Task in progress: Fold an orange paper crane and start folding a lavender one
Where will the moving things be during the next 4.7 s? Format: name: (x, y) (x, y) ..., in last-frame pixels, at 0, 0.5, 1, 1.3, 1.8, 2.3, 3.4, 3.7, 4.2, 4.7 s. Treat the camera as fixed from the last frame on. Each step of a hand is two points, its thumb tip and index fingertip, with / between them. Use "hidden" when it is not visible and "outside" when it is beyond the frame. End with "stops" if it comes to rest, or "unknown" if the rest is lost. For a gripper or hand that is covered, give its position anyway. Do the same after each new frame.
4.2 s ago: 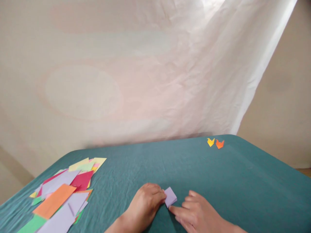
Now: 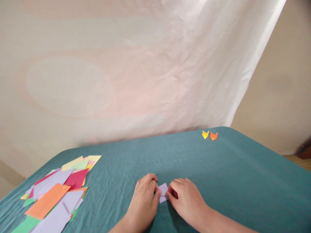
folded lavender origami paper: (163, 193) (163, 193) (163, 193) (163, 193) (163, 193) (164, 193) (161, 194) (162, 200) stops
left hand: (157, 189)/(160, 195) (157, 189)/(159, 195) (156, 190)/(159, 195) (156, 190)/(159, 195) (157, 190)/(159, 195) (158, 198)/(167, 193) (151, 211)/(165, 201) (152, 210)/(164, 200) (157, 210)/(165, 205) (157, 214)/(165, 209)
right hand: (170, 192)/(171, 196) (173, 194)/(173, 198) (178, 211)/(166, 200) (179, 212)/(166, 200) (180, 208)/(169, 200) (181, 207)/(171, 202) (169, 188)/(161, 188) (167, 189)/(168, 193) (172, 197)/(164, 196) (167, 202)/(169, 207)

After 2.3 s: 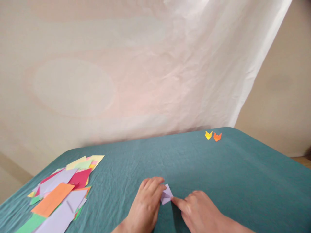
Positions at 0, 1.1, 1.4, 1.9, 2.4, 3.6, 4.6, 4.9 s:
folded lavender origami paper: (166, 194) (163, 195) (164, 201) (163, 203) (165, 204) (165, 202) stops
left hand: (160, 199)/(170, 194) (154, 212)/(167, 203) (154, 211)/(167, 201) (159, 211)/(167, 206) (159, 215)/(168, 211) (166, 215)/(171, 215) (164, 205)/(164, 207) (163, 206)/(165, 207)
right hand: (184, 209)/(174, 203) (171, 189)/(163, 189) (169, 190)/(170, 194) (174, 198)/(166, 197) (170, 203)/(172, 209) (171, 199)/(172, 202) (171, 198)/(171, 200) (173, 200)/(173, 201)

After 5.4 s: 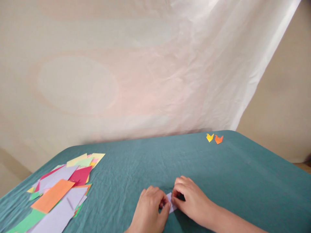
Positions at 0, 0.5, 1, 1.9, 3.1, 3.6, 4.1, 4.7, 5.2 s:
left hand: (166, 204)/(168, 208) (167, 205)/(168, 208) (166, 206)/(168, 208) (167, 204)/(167, 210) (165, 208)/(169, 208) (165, 206)/(169, 216) (164, 207)/(171, 211) (163, 215)/(167, 220) (162, 218)/(170, 219)
right hand: (174, 199)/(175, 201) (172, 199)/(174, 203) (175, 200)/(175, 202) (174, 200)/(176, 201) (175, 203)/(176, 202) (173, 202)/(174, 201) (172, 201)/(173, 201) (175, 206)/(172, 211) (178, 221)/(168, 212)

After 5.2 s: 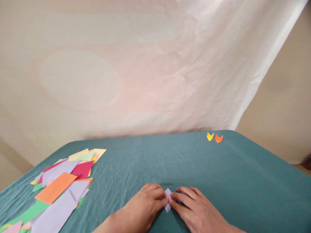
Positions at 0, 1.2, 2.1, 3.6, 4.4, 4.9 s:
left hand: (163, 209)/(171, 211) (164, 215)/(172, 217) (163, 215)/(172, 219) (166, 210)/(175, 206) (160, 213)/(175, 208) (166, 214)/(175, 209)
right hand: (179, 212)/(169, 204) (181, 217)/(169, 206) (179, 225)/(168, 207) (181, 219)/(173, 203) (178, 219)/(171, 200) (181, 214)/(173, 199)

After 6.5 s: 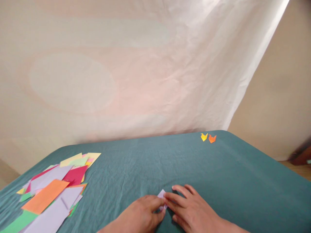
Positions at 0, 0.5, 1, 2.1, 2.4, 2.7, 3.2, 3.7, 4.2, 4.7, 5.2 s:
left hand: (159, 215)/(168, 215) (158, 220)/(171, 221) (155, 212)/(170, 213) (151, 220)/(172, 210) (150, 221)/(172, 212) (149, 217)/(171, 215) (146, 219)/(168, 226) (146, 220)/(167, 226) (146, 222)/(168, 228) (156, 196)/(163, 192) (163, 205)/(167, 192)
right hand: (173, 220)/(163, 201) (176, 220)/(163, 205) (173, 227)/(161, 212) (174, 220)/(163, 199) (178, 214)/(167, 201) (175, 216)/(165, 205) (175, 225)/(163, 216) (176, 214)/(165, 204) (177, 209)/(167, 201) (179, 199)/(171, 193) (180, 199)/(173, 194)

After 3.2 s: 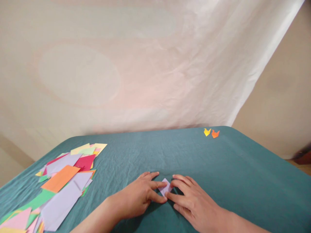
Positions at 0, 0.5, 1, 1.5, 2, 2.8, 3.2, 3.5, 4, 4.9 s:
folded lavender origami paper: (165, 188) (165, 188) (165, 188) (166, 186) (167, 186) (169, 179) (174, 183) stops
left hand: (150, 199)/(170, 205) (150, 200)/(169, 205) (150, 202)/(170, 207) (159, 181)/(166, 178) (166, 189)/(169, 179) (172, 181)/(172, 181) (178, 182)/(174, 184) (177, 180)/(171, 183) (177, 181)/(174, 184) (172, 183)/(174, 188)
right hand: (176, 205)/(166, 197) (178, 197)/(168, 189) (178, 193)/(169, 186) (181, 185)/(173, 180) (182, 185)/(175, 180) (179, 182)/(177, 187) (178, 180)/(184, 189) (181, 174)/(185, 187) (180, 179)/(183, 186) (181, 182)/(181, 184)

